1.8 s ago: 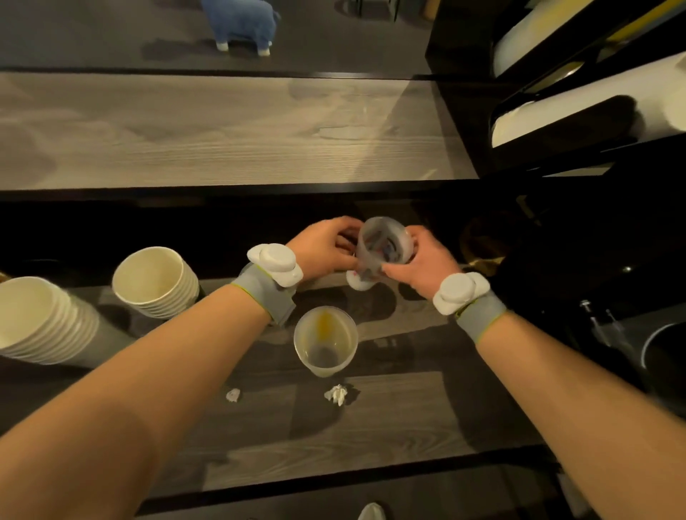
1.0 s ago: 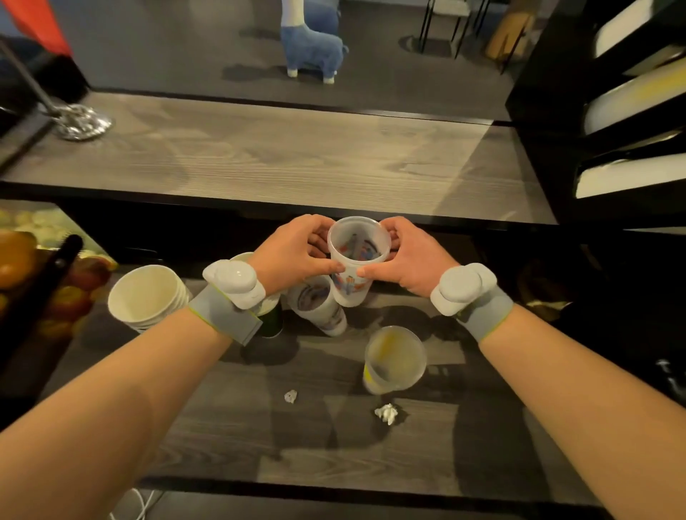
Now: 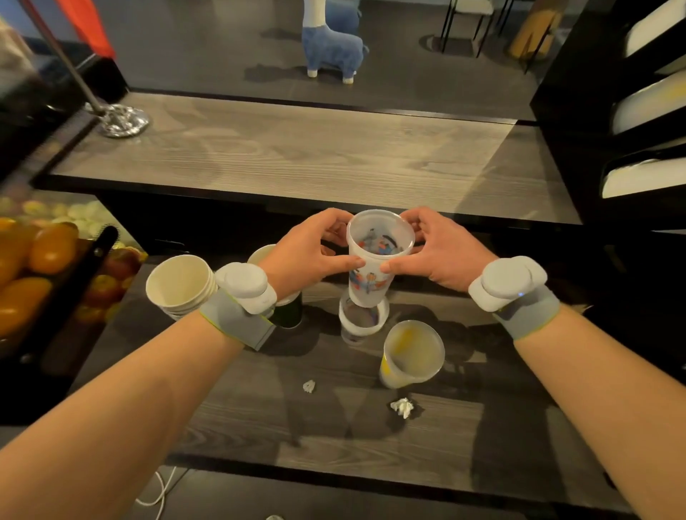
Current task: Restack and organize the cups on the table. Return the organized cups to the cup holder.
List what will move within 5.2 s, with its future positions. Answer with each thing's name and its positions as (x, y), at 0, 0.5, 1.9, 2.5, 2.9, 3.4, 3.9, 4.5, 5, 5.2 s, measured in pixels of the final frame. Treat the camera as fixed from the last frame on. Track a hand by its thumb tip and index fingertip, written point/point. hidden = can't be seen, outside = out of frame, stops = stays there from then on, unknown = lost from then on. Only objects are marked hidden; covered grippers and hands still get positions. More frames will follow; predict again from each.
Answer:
clear plastic cup with colorful print: (376, 255) (362, 284) (377, 247) outside outside hidden outside outside outside outside
clear plastic cup with colorful print: (362, 319) (362, 319) (378, 285) outside hidden hidden hidden outside outside outside
left hand: (364, 258)/(357, 220) (355, 302)/(348, 266) (383, 266)/(371, 218) outside unknown
right hand: (379, 266)/(394, 223) (366, 303)/(373, 259) (389, 241)/(385, 226) outside outside unknown

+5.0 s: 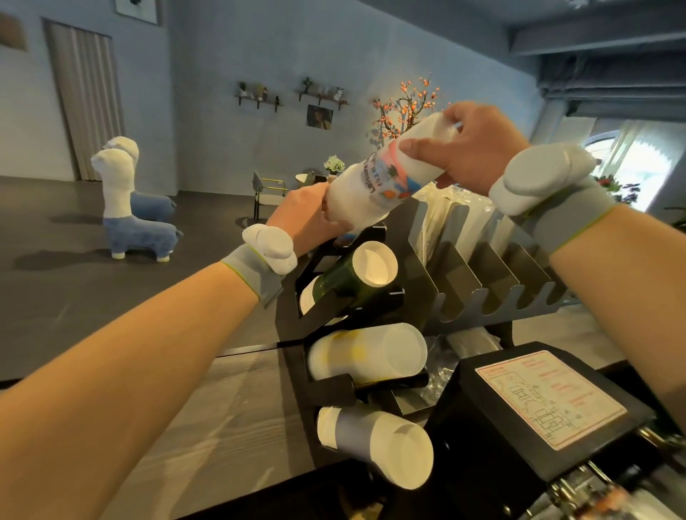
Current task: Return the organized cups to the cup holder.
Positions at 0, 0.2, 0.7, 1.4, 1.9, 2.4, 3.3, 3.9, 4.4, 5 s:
clear plastic cup with colorful print: (381, 180) (376, 181) (355, 189) (353, 199) stops
clear plastic cup with colorful print: (397, 168) (389, 171) (359, 183) (358, 191) stops
frosted plastic cup with yellow print: outside outside outside outside outside outside outside (292, 370) (416, 278) (463, 273)
left hand: (351, 223)/(337, 197) (358, 222)/(339, 181) (359, 214)/(342, 176) (326, 222)/(311, 195) outside/(125, 497) outside outside (271, 464)/(265, 365) (378, 318)/(346, 298) (432, 394)/(407, 311)
right hand: (400, 134)/(433, 118) (390, 157)/(415, 121) (366, 167)/(375, 146) (384, 160)/(408, 149) (237, 350)/(260, 326) outside outside outside/(333, 471) (601, 439)/(622, 371) (680, 345)/outside

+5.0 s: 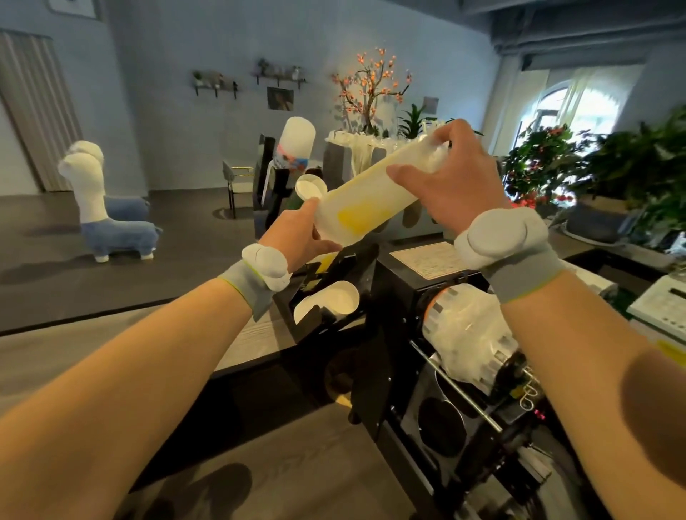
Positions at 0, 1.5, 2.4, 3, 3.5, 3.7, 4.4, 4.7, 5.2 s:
frosted plastic cup with yellow print: (377, 193) (335, 230) (325, 240) stops
stack of green paper cups: outside outside outside outside outside outside outside outside (130, 424)
left hand: (342, 246)/(326, 205) (331, 252)/(323, 214) (330, 259)/(315, 232) (247, 310)/(243, 296) outside/(18, 485) outside outside outside/(3, 483) (148, 429)/(129, 348)
right hand: (392, 161)/(429, 137) (334, 213)/(360, 194) (324, 240)/(339, 213) (247, 300)/(258, 269) outside/(125, 503) outside outside outside/(51, 513) (130, 451)/(166, 397)

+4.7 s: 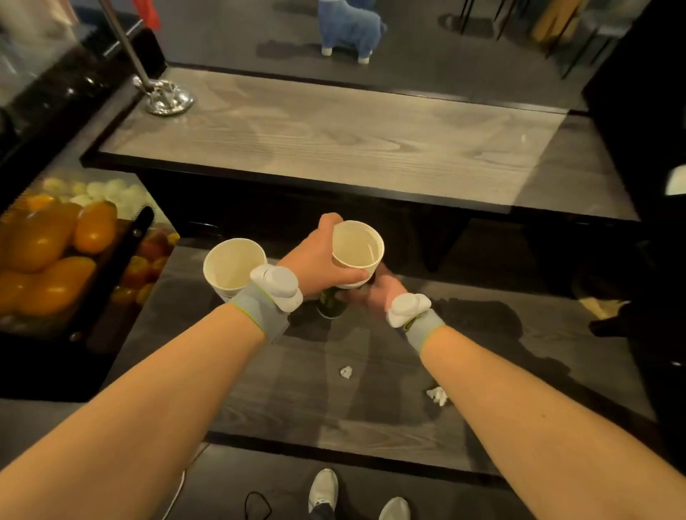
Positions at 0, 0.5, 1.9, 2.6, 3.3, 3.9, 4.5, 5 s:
stack of green paper cups: (349, 263) (541, 229) hidden outside outside outside outside outside
left hand: (372, 275)/(349, 220) (562, 246)/(558, 128) outside outside outside outside outside (355, 240)/(353, 220)
right hand: (345, 298)/(358, 260) (502, 255)/(532, 213) unknown

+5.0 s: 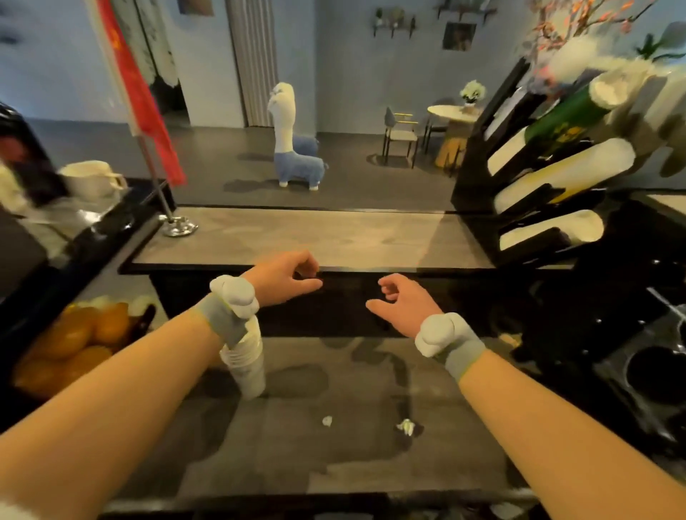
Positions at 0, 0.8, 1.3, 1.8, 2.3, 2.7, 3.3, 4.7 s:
stack of white paper cups: (245, 359) (233, 346) (249, 339) (319, 271) (481, 200) (580, 198) (645, 188) (668, 205)
left hand: (318, 286)/(315, 276) (238, 364)/(217, 317) (250, 364)/(241, 339) (324, 293)/(319, 256) (481, 223)/(469, 181) (572, 203)/(559, 172) (595, 173)/(566, 133) (567, 240)/(554, 222)
right hand: (365, 303)/(376, 283) (251, 371)/(279, 341) (248, 363)/(266, 345) (324, 296)/(338, 274) (479, 224)/(489, 206) (549, 256)/(559, 230) (670, 244)/outside outside

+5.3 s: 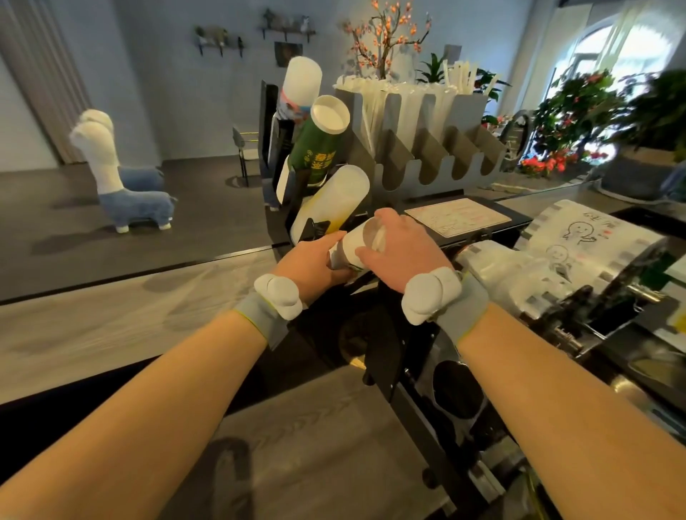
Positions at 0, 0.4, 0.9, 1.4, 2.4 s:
stack of white paper cups: (358, 243) (357, 244) (335, 267) hidden hidden
left hand: (353, 267)/(350, 233) (344, 270)/(331, 233) (168, 395)/(165, 393) outside outside
right hand: (360, 245)/(375, 211) (354, 238)/(374, 200) (198, 365)/(207, 352) outside/(216, 515) outside

